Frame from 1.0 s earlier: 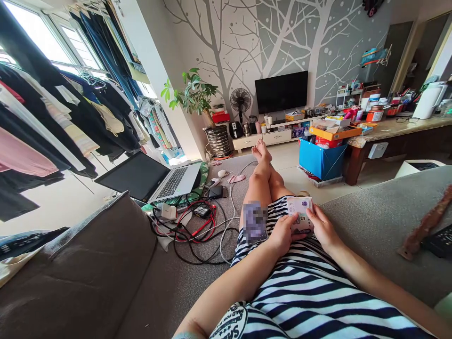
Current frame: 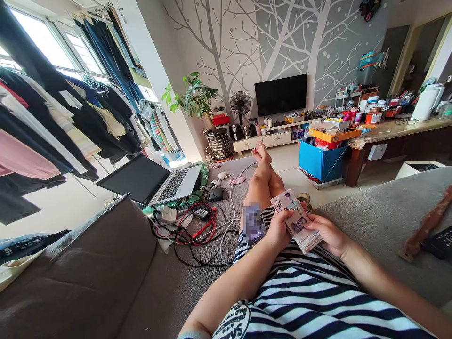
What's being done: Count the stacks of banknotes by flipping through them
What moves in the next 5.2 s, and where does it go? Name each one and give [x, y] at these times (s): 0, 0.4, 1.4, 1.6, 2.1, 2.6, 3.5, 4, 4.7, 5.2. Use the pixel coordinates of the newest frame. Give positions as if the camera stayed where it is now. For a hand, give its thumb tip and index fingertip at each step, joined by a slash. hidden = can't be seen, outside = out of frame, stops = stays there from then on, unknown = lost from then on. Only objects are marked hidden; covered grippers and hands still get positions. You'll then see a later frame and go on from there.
stack of purple banknotes: [296, 221] [290, 225] [287, 227] [287, 227] [286, 227] [293, 230] [314, 208] [313, 219] [306, 220] [301, 217]
left hand: [294, 214]/[298, 204] [289, 222]/[296, 208] [287, 220]/[293, 211] [286, 220]/[293, 212] [286, 220]/[294, 212] [292, 220]/[291, 211] [313, 217]/[305, 207] [310, 217]/[317, 219] [301, 215]/[312, 218] [300, 212]/[307, 219]

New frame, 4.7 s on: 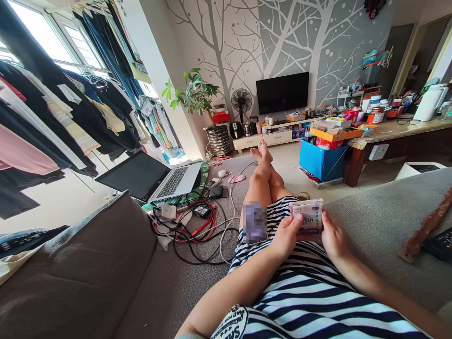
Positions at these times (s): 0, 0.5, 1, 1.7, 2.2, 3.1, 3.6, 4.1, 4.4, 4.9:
stack of purple banknotes: [307, 219] [302, 216] [300, 217] [297, 216] [298, 217] [301, 226] [302, 226] [300, 226] [300, 226] [300, 218]
left hand: [302, 214]/[312, 217] [301, 211]/[308, 219] [297, 214]/[303, 216] [290, 213]/[297, 212] [292, 214]/[300, 215] [296, 216]/[301, 213] [294, 214]/[301, 212] [293, 212]/[302, 211] [293, 211]/[301, 213] [298, 211]/[305, 212]
right hand: [323, 210]/[303, 209] [311, 212]/[299, 209] [305, 209]/[297, 205] [307, 212]/[314, 223] [309, 217]/[309, 223] [310, 212]/[315, 224] [308, 212]/[315, 222] [309, 217]/[311, 226] [308, 224]/[309, 235] [303, 230]/[311, 216]

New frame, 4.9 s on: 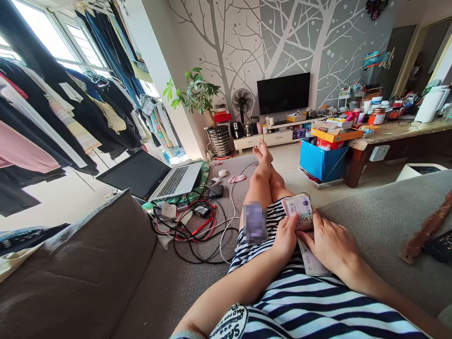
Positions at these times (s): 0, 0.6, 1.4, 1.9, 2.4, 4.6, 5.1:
stack of purple banknotes: [300, 218] [301, 227] stops
right hand: [303, 230]/[311, 217] [308, 214]/[314, 216] [309, 214]/[309, 219] stops

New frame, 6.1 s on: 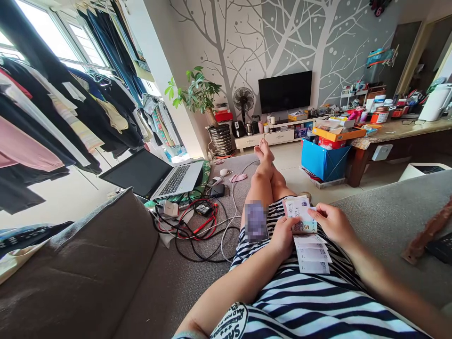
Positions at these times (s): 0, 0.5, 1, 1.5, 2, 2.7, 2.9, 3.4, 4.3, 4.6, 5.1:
right hand: [306, 210]/[317, 222] [312, 214]/[317, 226] [313, 215]/[313, 222] [314, 217]/[315, 224] [312, 217]/[313, 225] [315, 221]/[318, 235] [313, 211]/[321, 225] [310, 211]/[318, 222] [313, 214]/[319, 225] stops

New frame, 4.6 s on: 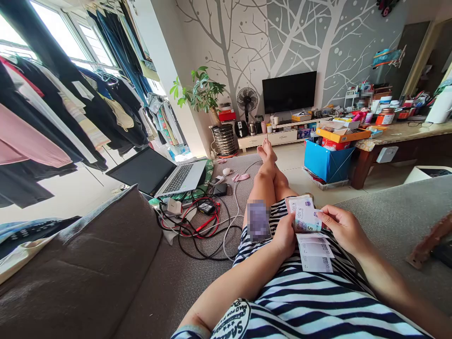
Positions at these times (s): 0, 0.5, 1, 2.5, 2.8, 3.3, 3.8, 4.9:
right hand: [317, 213]/[321, 225] [317, 213]/[321, 225] [317, 213]/[319, 225] [316, 214]/[320, 224] [316, 214]/[315, 221] [315, 214]/[313, 218] [316, 215]/[315, 220] [314, 211]/[323, 223]

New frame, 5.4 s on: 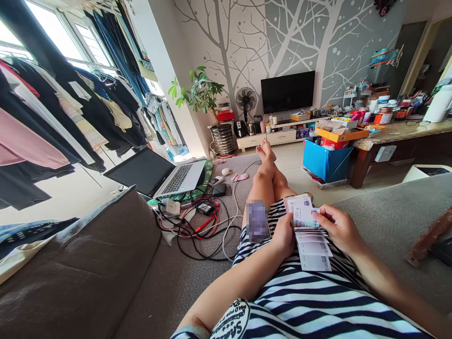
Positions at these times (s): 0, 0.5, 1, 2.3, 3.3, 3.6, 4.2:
right hand: [313, 215]/[320, 225] [313, 215]/[320, 226] [311, 224]/[316, 237] [309, 211]/[320, 223] [314, 213]/[315, 220] stops

